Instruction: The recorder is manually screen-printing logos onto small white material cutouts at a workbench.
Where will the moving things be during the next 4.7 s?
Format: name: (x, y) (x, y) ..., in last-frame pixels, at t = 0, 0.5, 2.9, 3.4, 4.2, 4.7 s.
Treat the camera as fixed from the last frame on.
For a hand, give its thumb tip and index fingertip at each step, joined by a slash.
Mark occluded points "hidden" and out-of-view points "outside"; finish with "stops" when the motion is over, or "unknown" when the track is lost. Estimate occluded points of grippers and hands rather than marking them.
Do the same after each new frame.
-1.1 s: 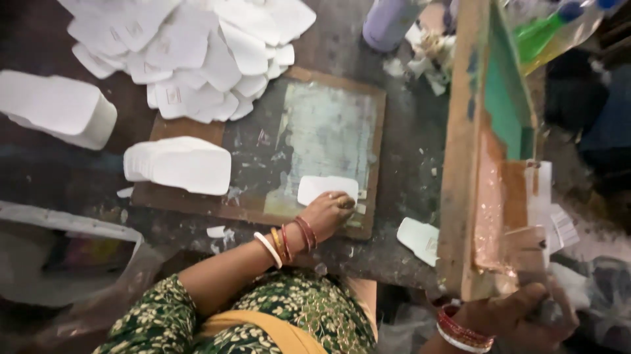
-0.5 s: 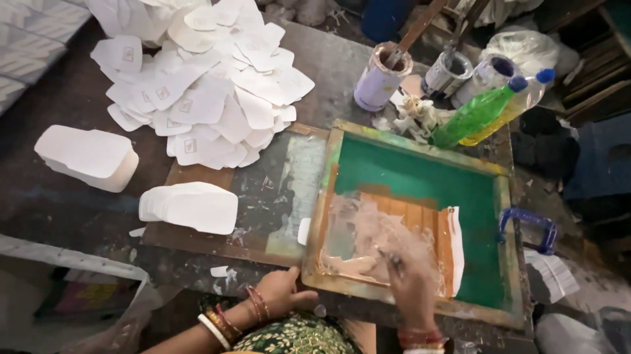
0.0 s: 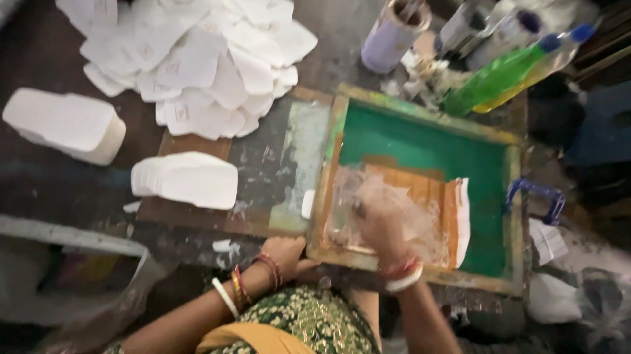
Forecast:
wooden screen-printing frame with green mesh: (418, 192) (413, 191) hidden (497, 183) (413, 193) (436, 176)
small squeegee: (357, 206) (340, 242) hidden (524, 279) (344, 195) (412, 266)
white material cutout: (201, 185) (201, 185) (307, 205) (319, 210) (301, 211) (301, 211)
left hand: (317, 265)/(296, 255) (314, 270)/(293, 260) (322, 231)/(328, 218) (337, 238)/(347, 228) (308, 269)/(292, 256) (332, 273)/(330, 253)
right hand: (352, 210)/(358, 206) (342, 260)/(333, 243) unknown

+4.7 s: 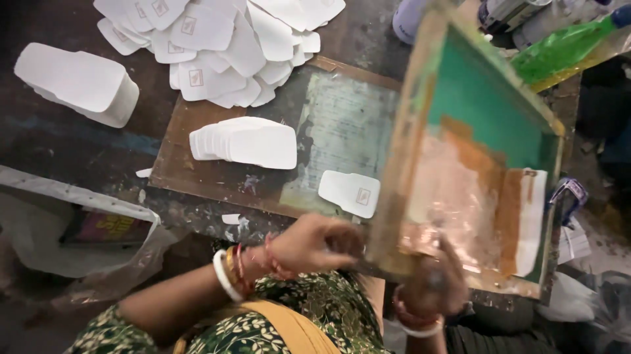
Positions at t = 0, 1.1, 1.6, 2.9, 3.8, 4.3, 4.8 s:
wooden screen-printing frame with green mesh: (471, 157) (522, 158) (520, 166) (450, 172) (489, 154) (503, 159) (514, 166)
small squeegee: (437, 251) (539, 267) (540, 280) (393, 244) (483, 258) (513, 265) (526, 269)
white material cutout: (263, 145) (307, 171) (341, 187) (335, 192) hidden hidden hidden
white material cutout: hidden (267, 147) (267, 147) (267, 147) (270, 150) (343, 172) (343, 189)
left hand: (349, 251)/(348, 231) (326, 201)/(332, 189) (356, 217)/(367, 204) (343, 266)/(344, 247) (297, 169)/(293, 154) (353, 202)/(366, 192) (352, 225)/(364, 216)
right hand: (411, 249)/(417, 238) (526, 299)/(544, 294) (543, 304)/(557, 305) (390, 250)/(390, 240) (460, 276)/(475, 271) (510, 298)/(523, 292) (526, 298)/(540, 298)

